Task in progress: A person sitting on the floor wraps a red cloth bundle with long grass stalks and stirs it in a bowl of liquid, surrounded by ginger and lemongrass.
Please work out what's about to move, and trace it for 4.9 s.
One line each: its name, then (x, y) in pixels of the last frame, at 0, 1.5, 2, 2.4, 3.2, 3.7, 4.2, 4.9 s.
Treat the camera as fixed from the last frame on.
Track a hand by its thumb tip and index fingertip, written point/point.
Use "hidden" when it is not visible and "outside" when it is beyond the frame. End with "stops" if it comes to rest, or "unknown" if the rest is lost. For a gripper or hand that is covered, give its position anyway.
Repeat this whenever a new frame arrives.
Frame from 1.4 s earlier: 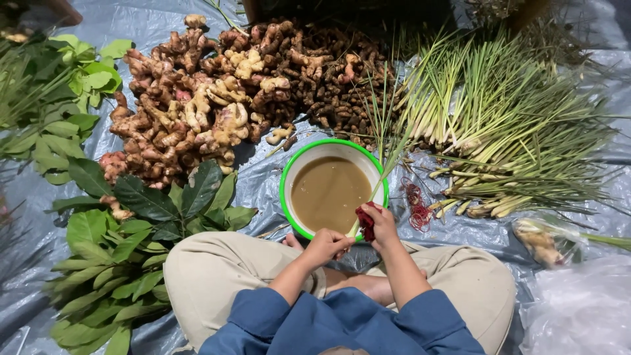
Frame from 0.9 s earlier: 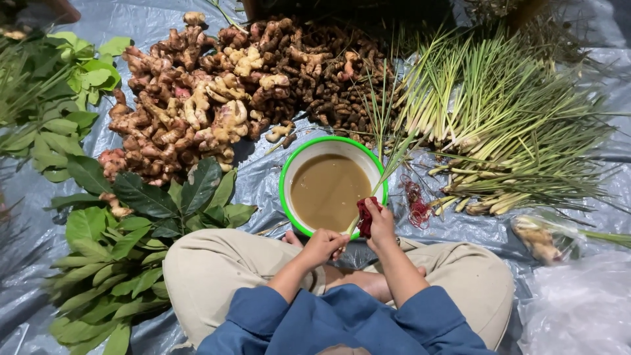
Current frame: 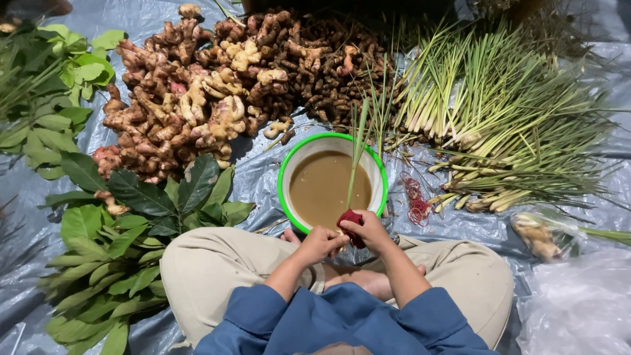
lemongrass stalk: (354, 170) (364, 186) (371, 195) (374, 196) (362, 202) (361, 206) (358, 217) (357, 222)
red cloth: (351, 226) (357, 221) (366, 220) (371, 218) (358, 227) (358, 228) (365, 221) (373, 216)
left hand: (349, 239)/(337, 253) (350, 239)/(343, 246) (354, 245)/(347, 252) (355, 243)/(354, 251) (349, 228)/(341, 245) (350, 229)/(343, 245) (349, 233)/(350, 245) (348, 237)/(346, 250)
right hand: (340, 223)/(346, 227) (346, 211)/(350, 217) (359, 203)/(361, 208) (366, 201)/(368, 206) (353, 210)/(354, 217) (356, 209)/(357, 213) (364, 203)/(362, 205) (374, 197)/(372, 200)

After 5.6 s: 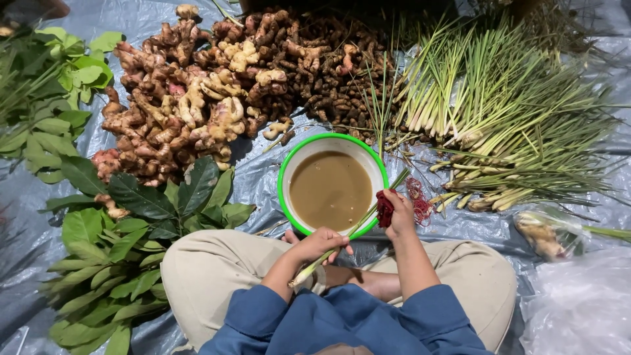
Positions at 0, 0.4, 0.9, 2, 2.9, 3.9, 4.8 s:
lemongrass stalk: (358, 225) (358, 227) (360, 231) (363, 233) (357, 211) (349, 205) (357, 206)
red cloth: (385, 209) (391, 207) (398, 205) (410, 201) (422, 196) (357, 217) (358, 220)
left hand: (347, 239)/(345, 252) (349, 239)/(348, 253) (350, 242)/(349, 255) (353, 246)/(345, 261) (353, 236)/(348, 246) (345, 226)/(341, 232) (348, 230)/(343, 239)
right hand: (385, 189)/(387, 197) (392, 186)/(393, 193) (401, 184)/(403, 192) (416, 182)/(417, 190) (446, 180)/(434, 184) (375, 195)/(352, 194) (359, 202)/(352, 203)

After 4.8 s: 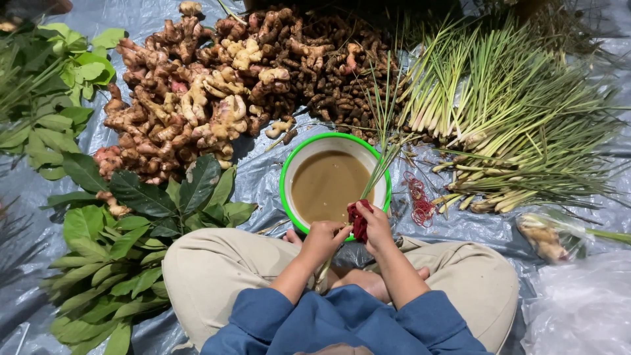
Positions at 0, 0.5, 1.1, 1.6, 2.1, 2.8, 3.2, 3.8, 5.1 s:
lemongrass stalk: (359, 205) (362, 217) (364, 224) (366, 230) (367, 232) (368, 231) (369, 233) (372, 234) (348, 201)
red cloth: (359, 220) (373, 212) (391, 206) (404, 201) (410, 200) (415, 200) (416, 199) (425, 198) (351, 220)
left hand: (349, 230)/(345, 238) (351, 236)/(350, 242) (353, 243)/(351, 250) (354, 247)/(351, 253) (354, 250)/(352, 257) (354, 251)/(353, 257) (354, 252)/(353, 257) (352, 256)/(350, 262) (341, 225)/(341, 233)
right hand: (360, 201)/(353, 203) (378, 192)/(371, 194) (398, 185)/(394, 190) (416, 181)/(411, 185) (423, 181)/(416, 183) (428, 180)/(421, 182) (430, 180)/(423, 182) (444, 181)/(436, 184) (364, 198)/(350, 200)

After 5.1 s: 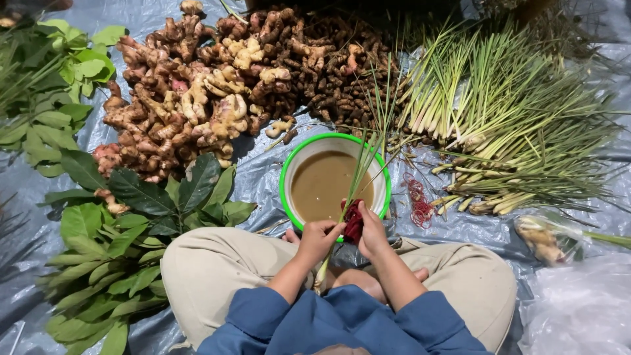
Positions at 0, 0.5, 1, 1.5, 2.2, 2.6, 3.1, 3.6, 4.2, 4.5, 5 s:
lemongrass stalk: (349, 202) (351, 203) (358, 201) (361, 204) (363, 216) (364, 220) (365, 223) (365, 228) (366, 229) (368, 232) (347, 200)
red cloth: (352, 221) (347, 225) (353, 226) (359, 221) (374, 212) (383, 209) (393, 207) (401, 204) (407, 203) (417, 200) (403, 200)
left hand: (342, 227)/(342, 234) (340, 230)/(341, 234) (345, 230)/(344, 240) (346, 233)/(345, 242) (347, 239)/(346, 247) (349, 241)/(347, 250) (351, 243)/(348, 251) (353, 245)/(347, 254) (352, 247)/(348, 255) (349, 250)/(345, 259) (332, 218)/(342, 233)
right hand: (365, 199)/(351, 202) (347, 208)/(342, 214) (355, 206)/(348, 211) (362, 200)/(355, 204) (379, 191)/(372, 195) (389, 188)/(383, 193) (402, 185)/(395, 189) (414, 184)/(407, 187) (422, 183)/(415, 184) (434, 185)/(425, 186) (425, 182)/(409, 185)

